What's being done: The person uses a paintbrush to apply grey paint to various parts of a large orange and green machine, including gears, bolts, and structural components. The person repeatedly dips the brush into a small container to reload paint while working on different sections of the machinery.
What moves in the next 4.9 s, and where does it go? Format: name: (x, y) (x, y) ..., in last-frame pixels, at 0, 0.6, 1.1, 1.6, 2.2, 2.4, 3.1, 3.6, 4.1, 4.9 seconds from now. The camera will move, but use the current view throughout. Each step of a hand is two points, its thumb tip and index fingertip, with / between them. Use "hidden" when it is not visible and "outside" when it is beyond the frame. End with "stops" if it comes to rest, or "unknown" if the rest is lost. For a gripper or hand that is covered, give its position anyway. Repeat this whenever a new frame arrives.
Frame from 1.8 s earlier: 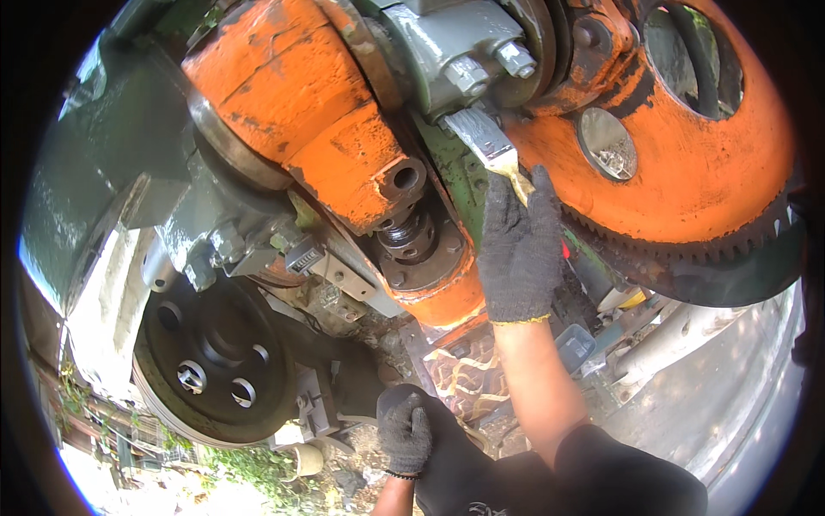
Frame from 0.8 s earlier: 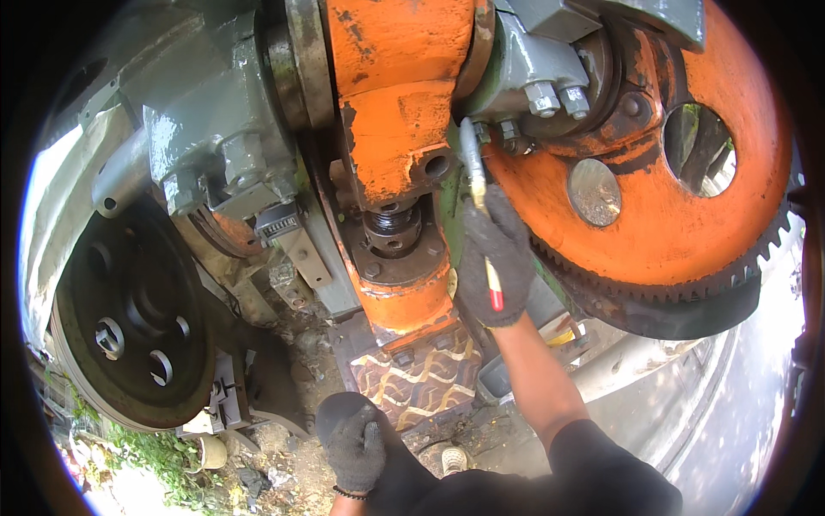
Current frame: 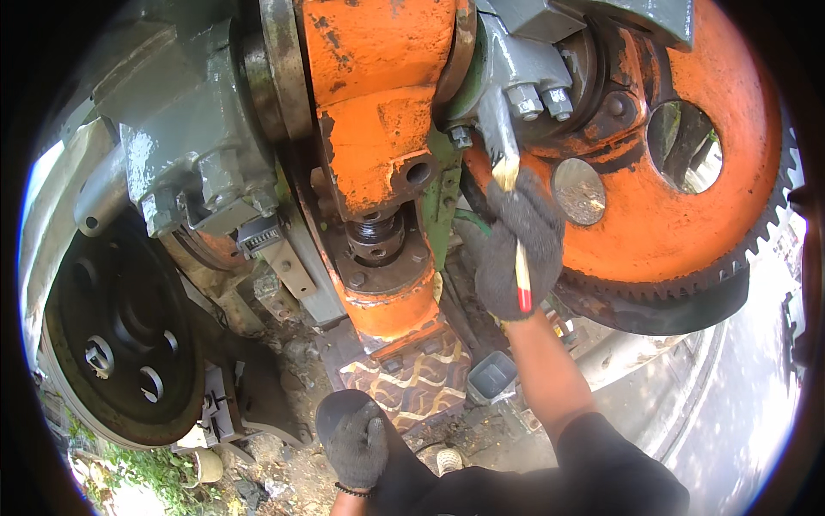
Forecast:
paintbrush with red-tipped wooden handle: (508, 181) (534, 212) (548, 163) (541, 172) (527, 185) (498, 193) (659, 156) (634, 137) (648, 125) (657, 138)
left hand: (380, 418)/(377, 406) (374, 421)/(369, 407) (355, 418)/(350, 405) (359, 417)/(352, 404) (342, 423)/(338, 411) (346, 419)/(335, 409) (354, 415)/(340, 404) (362, 410)/(353, 398) (377, 407)/(370, 395) (365, 412)/(357, 400)
right hand: (487, 209)/(505, 190) (545, 238)/(548, 216) (558, 184)/(553, 164) (561, 202)/(548, 173) (541, 209)/(533, 182) (512, 243)/(500, 215) (663, 179)/(657, 151) (651, 148)/(645, 122) (651, 138)/(639, 118) (657, 135)/(648, 111)

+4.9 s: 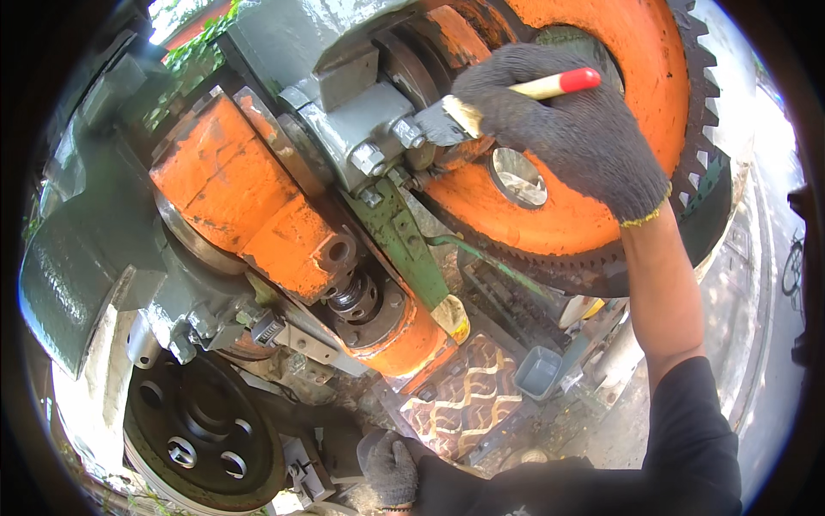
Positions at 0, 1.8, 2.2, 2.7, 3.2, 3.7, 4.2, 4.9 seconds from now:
paintbrush with red-tipped wooden handle: (487, 110) (456, 109) (489, 180) (466, 186) (450, 192) (480, 214) (468, 170) (506, 140)
left hand: (400, 443)/(392, 435) (405, 444)/(398, 436) (403, 440)/(399, 431) (393, 440)/(388, 433) (390, 436)/(386, 429) (376, 448)/(367, 442) (368, 454)/(359, 449) (372, 453)/(364, 448)
right hand: (480, 109)/(463, 89) (442, 112)/(438, 94) (491, 173)/(472, 155) (467, 207)/(453, 179) (459, 220)/(453, 201) (483, 236)/(477, 206) (471, 179)/(462, 157) (515, 161)/(503, 138)

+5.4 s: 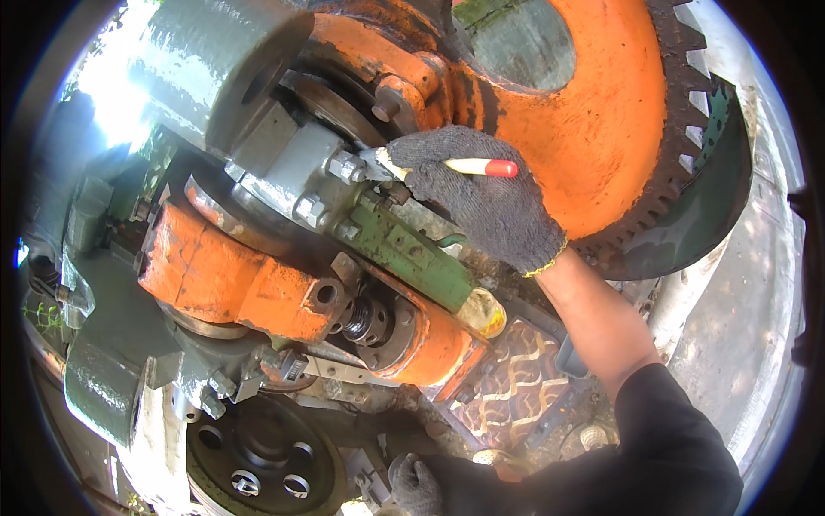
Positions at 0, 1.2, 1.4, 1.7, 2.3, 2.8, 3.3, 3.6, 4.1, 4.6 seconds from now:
paintbrush with red-tipped wooden handle: (416, 164) (419, 222) (408, 201) (387, 212) (424, 219) (433, 230) (420, 190) (395, 161) (311, 145) (321, 153)
left hand: (419, 462)/(412, 459) (560, 417)/(560, 410) (543, 396)/(543, 387) (553, 395)/(549, 388) (546, 394)/(543, 386) (536, 390)/(535, 387) (538, 386)/(536, 379) stops
right hand: (416, 177)/(400, 157) (431, 236)/(399, 224) (426, 220)/(395, 209) (416, 226)/(382, 219) (445, 222)/(414, 220) (452, 242)/(422, 240) (438, 208)/(409, 196) (409, 172)/(379, 148) (334, 153)/(292, 147) (341, 158)/(300, 152)

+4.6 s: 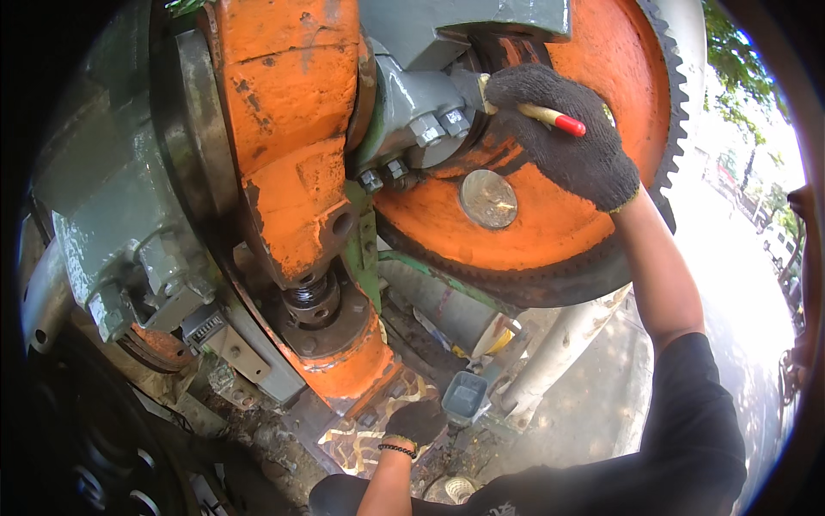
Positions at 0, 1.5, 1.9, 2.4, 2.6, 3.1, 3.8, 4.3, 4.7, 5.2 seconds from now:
paintbrush with red-tipped wooden handle: (503, 99) (449, 197) (453, 194) (446, 215) (439, 214) (449, 192) (469, 180) (437, 181) (446, 182) (491, 206)
left hand: (443, 414)/(434, 409) (440, 421)/(441, 416) (450, 418)/(445, 414) (452, 420)/(445, 416) (451, 419)/(444, 415) (453, 413)/(444, 410) (460, 406)/(450, 405) (454, 411)/(448, 411) (447, 407)/(439, 411) (445, 406)/(442, 405)
right hand: (507, 113)/(494, 86) (450, 220)/(451, 200) (457, 208)/(455, 194) (442, 228)/(435, 214) (437, 229)/(429, 215) (445, 205)/(437, 190) (468, 197)/(461, 176) (434, 192)/(430, 177) (444, 193)/(439, 177) (490, 213)/(488, 197)

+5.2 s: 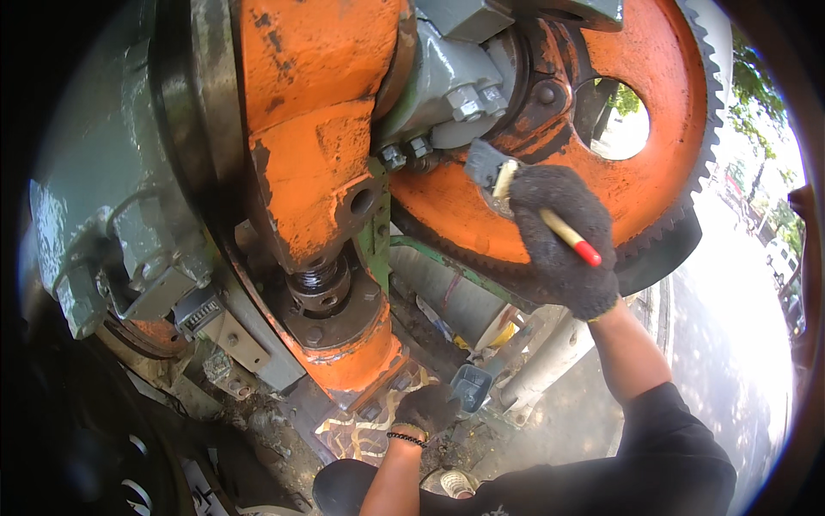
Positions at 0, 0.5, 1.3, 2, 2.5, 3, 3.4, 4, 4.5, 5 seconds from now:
paintbrush with red-tipped wooden handle: (523, 193) (566, 103) (556, 79) (539, 70) (543, 64) (563, 64) (526, 79) (534, 95) (576, 163) (540, 83)
left hand: (448, 401)/(444, 400) (458, 398)/(447, 394) (453, 401)/(445, 396) (444, 404)/(436, 397) (440, 406)/(434, 402) (440, 410)/(430, 407) (433, 408)/(437, 400) (430, 407)/(433, 400) (436, 417)/(426, 412) (412, 441)/(402, 437)
right hand: (522, 201)/(520, 183) (561, 107)/(553, 87) (558, 97)/(549, 69) (527, 87)/(527, 63) (531, 80)/(534, 59) (551, 85)/(551, 59) (516, 104)/(514, 80) (526, 117)/(522, 89) (565, 191)/(568, 159) (529, 111)/(534, 78)

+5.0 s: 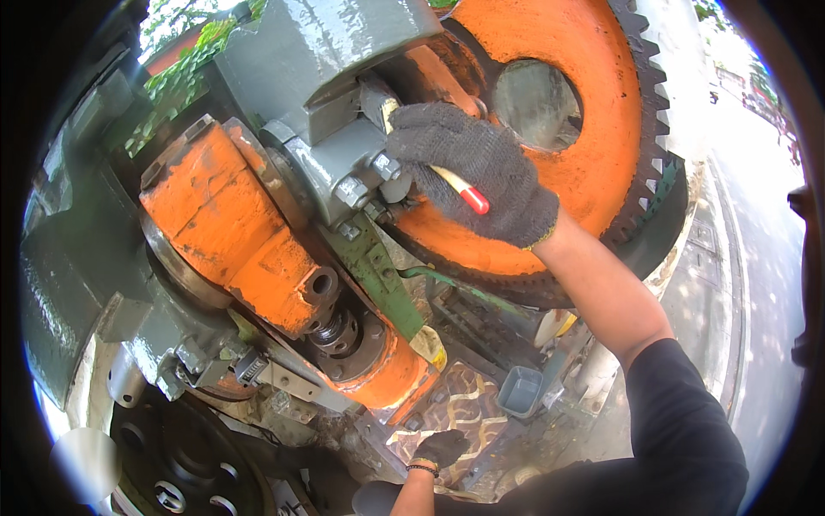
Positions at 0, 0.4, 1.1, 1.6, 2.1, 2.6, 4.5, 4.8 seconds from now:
paintbrush with red-tipped wooden handle: (407, 139) (424, 159) (460, 213) (441, 171) (447, 212) (434, 239) (431, 242) (430, 228)
left hand: (466, 445)/(461, 441) (456, 447)/(456, 446) (446, 456)/(443, 455) (460, 449)/(454, 446) (469, 439)/(464, 439) (470, 436)/(464, 434) (495, 426)/(488, 423) (494, 422)/(493, 416)
right hand: (415, 168)/(391, 146) (429, 185)/(412, 166) (469, 257)/(458, 236) (456, 203)/(437, 187) (458, 237)/(442, 224) (442, 269)/(427, 255) (434, 265)/(417, 256) (437, 256)/(420, 247)

